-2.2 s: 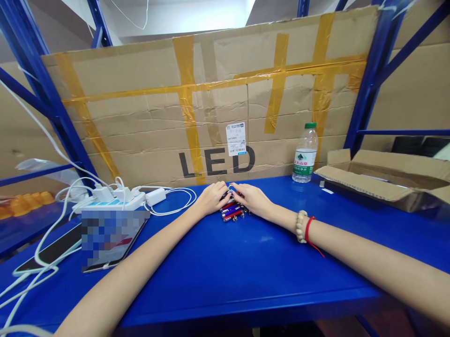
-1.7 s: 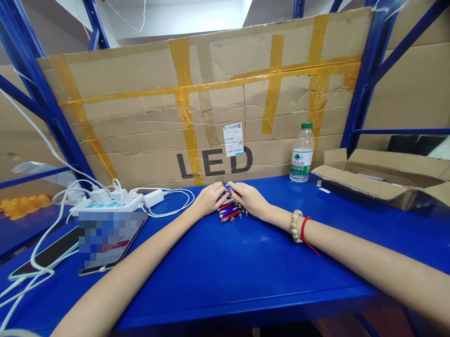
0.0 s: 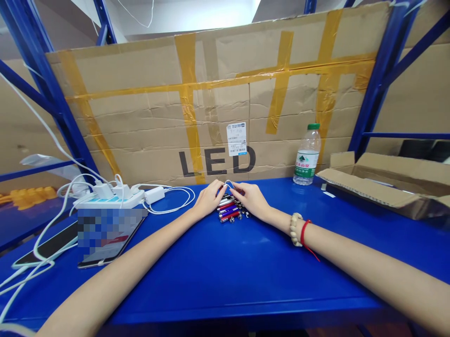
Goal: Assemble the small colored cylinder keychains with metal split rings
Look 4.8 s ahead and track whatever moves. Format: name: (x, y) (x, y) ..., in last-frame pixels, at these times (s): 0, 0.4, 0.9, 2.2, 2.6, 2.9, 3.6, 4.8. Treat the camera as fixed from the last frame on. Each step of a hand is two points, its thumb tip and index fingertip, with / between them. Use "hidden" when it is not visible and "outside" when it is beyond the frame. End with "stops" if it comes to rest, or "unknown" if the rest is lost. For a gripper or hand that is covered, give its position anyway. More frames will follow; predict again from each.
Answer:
left hand: (227, 187)/(227, 189) (230, 191)/(228, 194) (230, 190)/(229, 194) (234, 186)/(229, 195) (234, 188)/(227, 196) (239, 198)/(230, 202) (220, 185)/(221, 190) (245, 214)/(237, 197)
right hand: (231, 189)/(227, 187) (232, 191)/(229, 187) (230, 190)/(229, 193) (234, 185)/(228, 183) (234, 186)/(228, 183) (235, 183)/(228, 182) (245, 183)/(237, 178) (235, 196)/(233, 190)

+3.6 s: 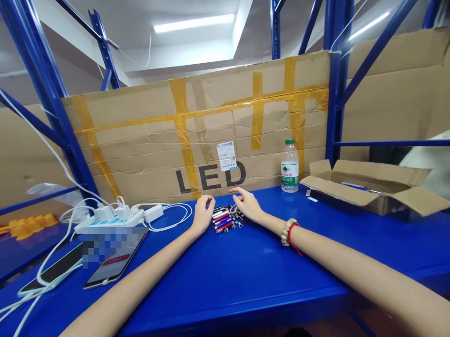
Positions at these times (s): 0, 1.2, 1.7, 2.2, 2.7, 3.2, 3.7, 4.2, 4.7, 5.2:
left hand: (214, 199)/(215, 203) (237, 224)/(230, 209) (225, 214)/(222, 205) (212, 210)/(210, 203) (214, 211)/(215, 207) (213, 208)/(215, 207) (225, 219)/(221, 216) (222, 224)/(220, 222) (224, 223)/(221, 222) (218, 211)/(221, 207)
right hand: (235, 196)/(228, 192) (229, 209)/(227, 203) (229, 204)/(229, 207) (231, 203)/(232, 206) (246, 193)/(241, 193) (249, 201)/(246, 199) (246, 200)/(241, 201) (230, 214)/(232, 215) (228, 216)/(229, 216) (228, 212)/(230, 213)

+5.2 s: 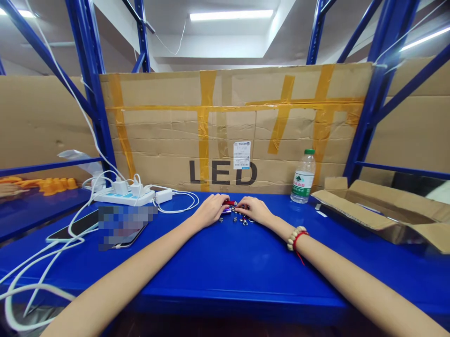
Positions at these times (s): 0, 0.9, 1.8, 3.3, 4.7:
right hand: (236, 208)/(236, 210) (235, 212)/(234, 210) (238, 210)/(234, 209) (237, 209)/(236, 210) (235, 199)/(233, 199)

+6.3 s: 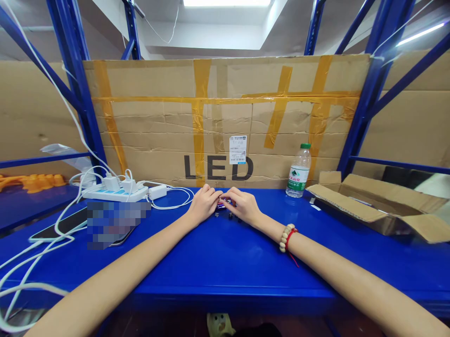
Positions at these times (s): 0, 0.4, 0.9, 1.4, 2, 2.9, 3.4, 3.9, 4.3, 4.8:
right hand: (223, 201)/(222, 199) (229, 192)/(227, 190) (229, 193)/(225, 193) (229, 194)/(226, 195) (225, 198)/(224, 197) (227, 204)/(226, 205) (229, 206)/(226, 205) (229, 206)/(227, 202) (227, 205)/(227, 203) (230, 197)/(227, 198)

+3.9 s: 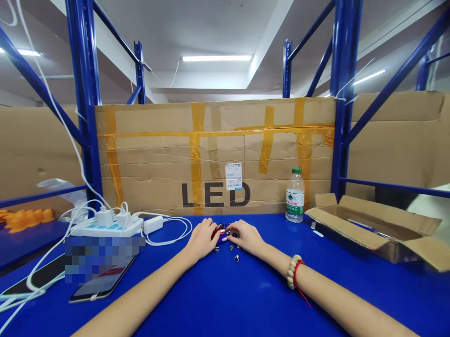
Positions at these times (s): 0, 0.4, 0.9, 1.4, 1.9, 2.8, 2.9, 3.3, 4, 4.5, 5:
right hand: (229, 237)/(226, 233) (228, 237)/(227, 234) (229, 228)/(227, 228) (227, 230)/(225, 228) (231, 230)/(226, 230) (230, 236)/(230, 237) (229, 236)/(230, 235) (230, 230)/(230, 233) (228, 238)/(229, 234) stops

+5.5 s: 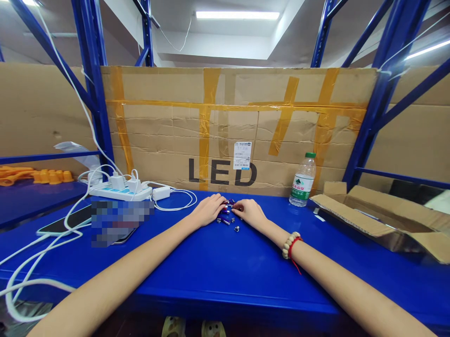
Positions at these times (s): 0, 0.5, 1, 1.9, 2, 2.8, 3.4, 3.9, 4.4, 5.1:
right hand: (234, 210)/(232, 210) (234, 209)/(234, 209) (232, 200)/(230, 199) (231, 200)/(229, 200) (231, 200)/(229, 200) (229, 208)/(229, 209) (229, 211)/(231, 216) (226, 213)/(230, 212) (226, 214)/(226, 213) (229, 211)/(233, 212)

